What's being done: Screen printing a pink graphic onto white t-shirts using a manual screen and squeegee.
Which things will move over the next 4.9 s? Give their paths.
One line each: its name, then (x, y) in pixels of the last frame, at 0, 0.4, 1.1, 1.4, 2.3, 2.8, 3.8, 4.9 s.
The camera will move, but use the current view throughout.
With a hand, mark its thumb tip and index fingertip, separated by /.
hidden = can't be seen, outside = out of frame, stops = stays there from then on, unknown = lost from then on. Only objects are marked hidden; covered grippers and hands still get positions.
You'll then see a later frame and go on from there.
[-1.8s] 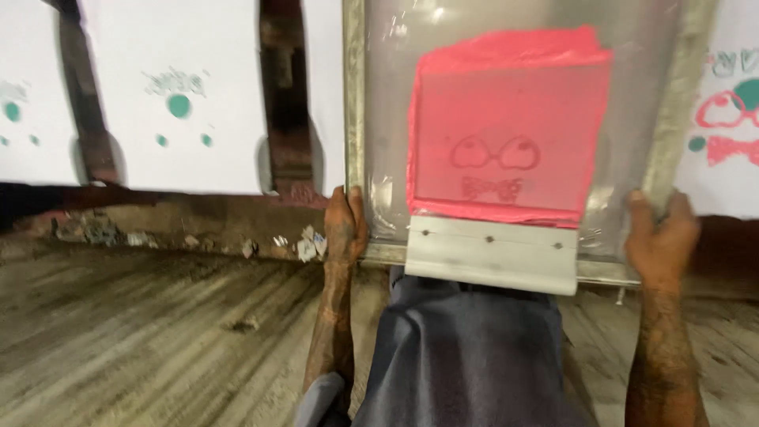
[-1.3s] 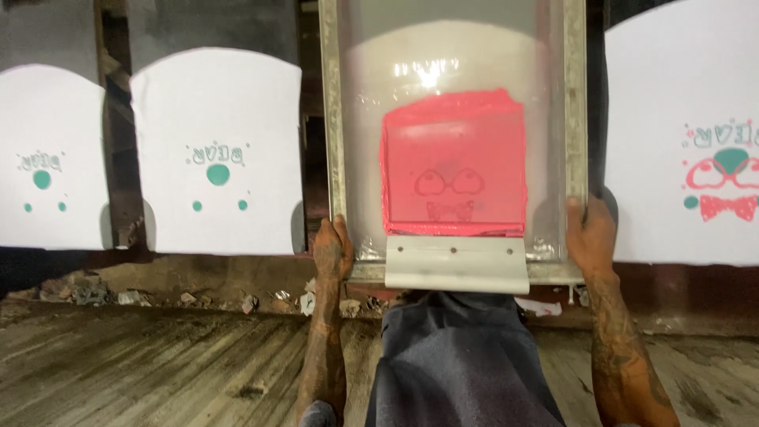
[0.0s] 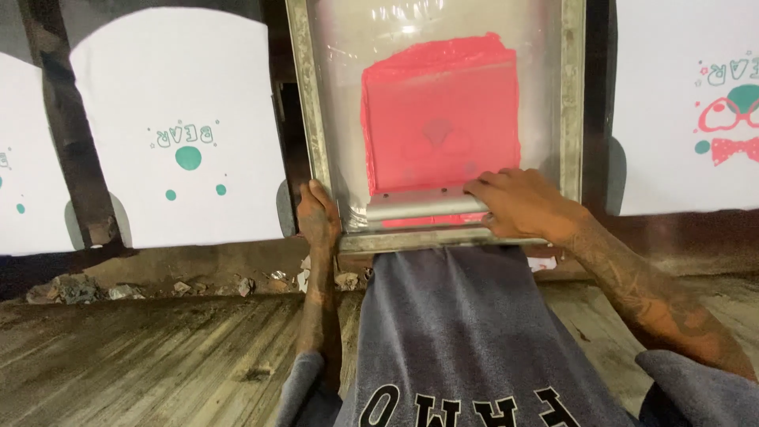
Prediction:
metal-framed printing screen with pink ink: (439, 89) (445, 112) stops
aluminium-handled squeegee: (436, 205) (446, 193) (463, 270) (464, 279) (453, 143) (452, 126) (456, 127) (449, 120)
left hand: (313, 180)/(314, 186) (392, 214)/(399, 177) (416, 262)/(420, 258) (420, 273)/(422, 272) (401, 149)/(408, 143) (391, 144)/(410, 117) (402, 151)/(412, 133) (392, 138)/(403, 123)
right hand: (488, 219)/(472, 191) (491, 200)/(482, 191) (515, 279)/(494, 251) (507, 277)/(490, 267) (500, 142)/(483, 133) (504, 128)/(476, 110) (504, 137)/(491, 125) (499, 129)/(484, 113)

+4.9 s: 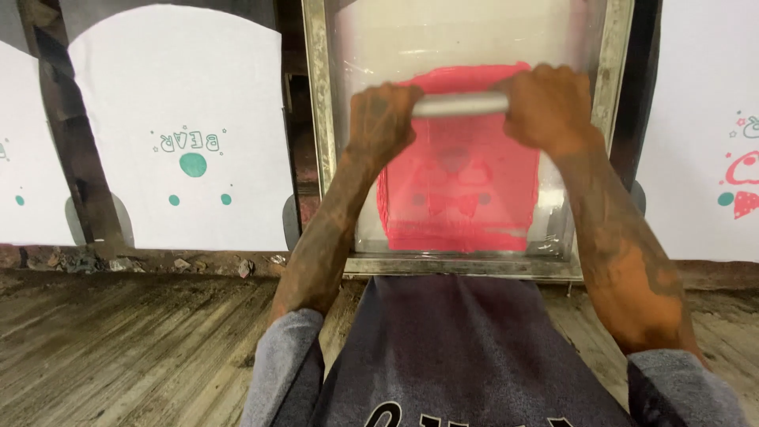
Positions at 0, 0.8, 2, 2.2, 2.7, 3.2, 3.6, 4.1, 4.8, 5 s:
metal-framed printing screen with pink ink: (460, 101) (460, 101) (461, 86) (467, 95) (548, 110) (462, 86) (440, 71) (436, 83) (431, 64) (421, 97)
aluminium-handled squeegee: (460, 106) (458, 234) (458, 240) (462, 250) (523, 282) (453, 248) (443, 233) (441, 245) (435, 191) (434, 183)
left hand: (399, 120)/(412, 105) (406, 242)/(419, 224) (340, 194)/(338, 198) (344, 203)/(342, 209) (384, 216)/(377, 219) (319, 204)/(327, 194) (326, 193)/(327, 198) (322, 197)/(321, 193) (313, 163)/(316, 175) (318, 172)/(313, 173)
right hand: (511, 119)/(498, 100) (503, 261)/(485, 223) (575, 174)/(585, 169) (582, 186)/(588, 189) (671, 221)/(673, 240) (588, 182)/(582, 206) (565, 169)/(566, 168) (566, 170)/(571, 173) (483, 210)/(468, 178) (476, 200)/(468, 181)

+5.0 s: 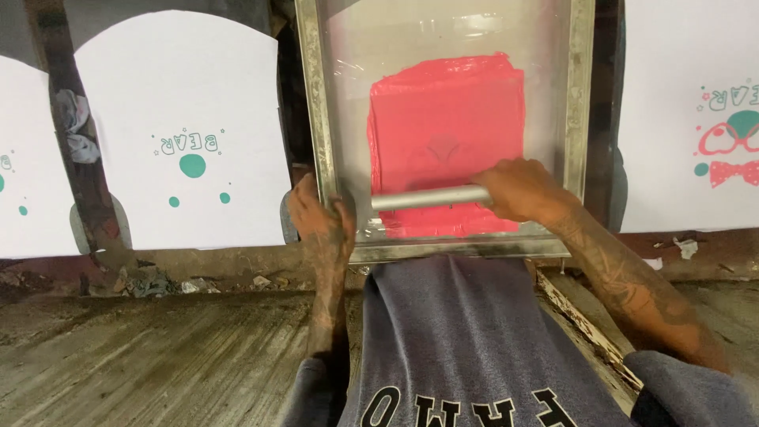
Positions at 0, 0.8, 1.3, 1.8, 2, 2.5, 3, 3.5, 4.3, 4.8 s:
aluminium-handled squeegee: (444, 197) (455, 191) (468, 267) (467, 301) (463, 277) (453, 133) (450, 134) (450, 167) (449, 125) (462, 253)
left hand: (335, 190)/(329, 191) (393, 198)/(406, 192) (412, 266)/(420, 259) (417, 296)/(420, 283) (412, 274)/(416, 262) (398, 147)/(408, 133) (392, 149)/(401, 137) (397, 191)/(402, 176) (389, 146)/(401, 127) (402, 265)/(412, 251)
right hand: (486, 210)/(476, 193) (502, 201)/(487, 179) (518, 285)/(495, 254) (498, 292)/(489, 280) (497, 264)/(486, 252) (504, 141)/(484, 122) (500, 139)/(478, 121) (495, 182)/(489, 167) (496, 137)/(480, 116) (505, 277)/(494, 246)

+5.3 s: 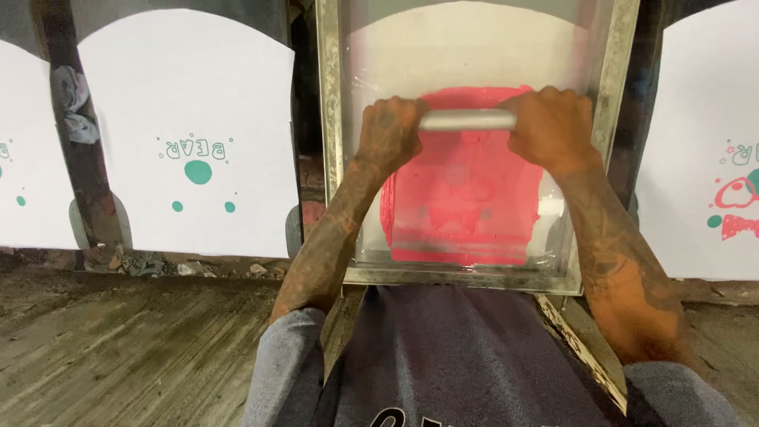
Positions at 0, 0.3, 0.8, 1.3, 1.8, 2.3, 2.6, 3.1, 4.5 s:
metal-framed printing screen with pink ink: (466, 119) (466, 119) (466, 119) (466, 119) (466, 119) (465, 103) (477, 106) (476, 106) (440, 83)
aluminium-handled squeegee: (467, 120) (470, 160) (467, 234) (469, 215) (456, 229) (450, 254) (470, 260) (474, 269) (480, 223)
left hand: (403, 136)/(419, 122) (396, 169)/(416, 160) (410, 248)/(421, 229) (417, 214)/(427, 200) (361, 209)/(351, 193) (334, 203)/(306, 193) (346, 202)/(331, 193) (339, 203)/(333, 205) (353, 160)/(353, 168)
right hand: (521, 139)/(505, 119) (521, 179)/(501, 153) (508, 265)/(492, 229) (503, 228)/(493, 205) (537, 212)/(559, 183) (566, 188)/(569, 191) (594, 192)/(599, 190) (626, 198)/(622, 231) (572, 176)/(590, 137)

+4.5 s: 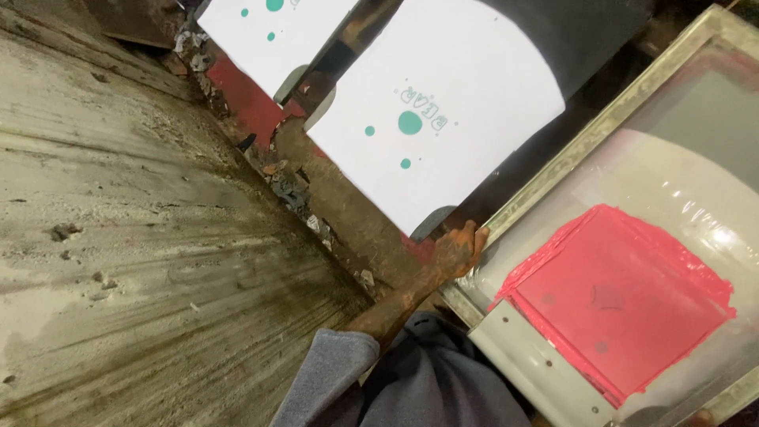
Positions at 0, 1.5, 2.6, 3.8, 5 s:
metal-framed printing screen with pink ink: (652, 255) outside stops
aluminium-handled squeegee: (540, 368) (560, 326) (505, 376) (592, 271) (553, 314)
left hand: (489, 230)/(475, 233) (518, 283)/(534, 291) (488, 339)/(485, 338) (537, 242)/(564, 240) (505, 287)/(519, 283)
right hand: (656, 406)/(699, 389) (586, 373)/(596, 352) (542, 411)/(541, 388) (627, 316)/(622, 291) (581, 354)/(588, 337)

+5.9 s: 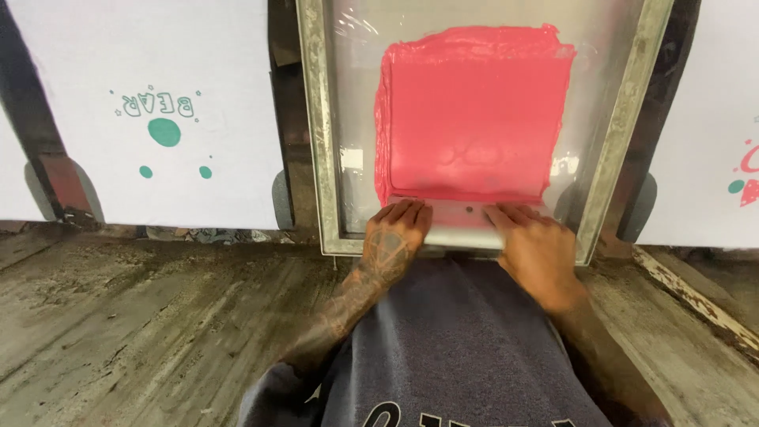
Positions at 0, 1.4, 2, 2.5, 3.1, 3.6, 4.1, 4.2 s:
metal-framed printing screen with pink ink: (477, 77) (477, 77) (477, 77) (451, 37) (465, 46) (494, 16) outside outside
aluminium-handled squeegee: (467, 224) (460, 203) (463, 195) (443, 205) (456, 215) (491, 224) (480, 219) (482, 229)
left hand: (422, 221)/(427, 210) (412, 198)/(418, 191) (430, 229)/(427, 195) (328, 155)/(317, 166) (334, 161)/(330, 170) (353, 158)/(348, 168) (323, 145)/(313, 163) (310, 148)/(309, 165)
right hand: (507, 251)/(487, 209) (500, 225)/(484, 192) (480, 227)/(482, 190) (552, 128)/(578, 118) (573, 138)/(582, 131) unknown

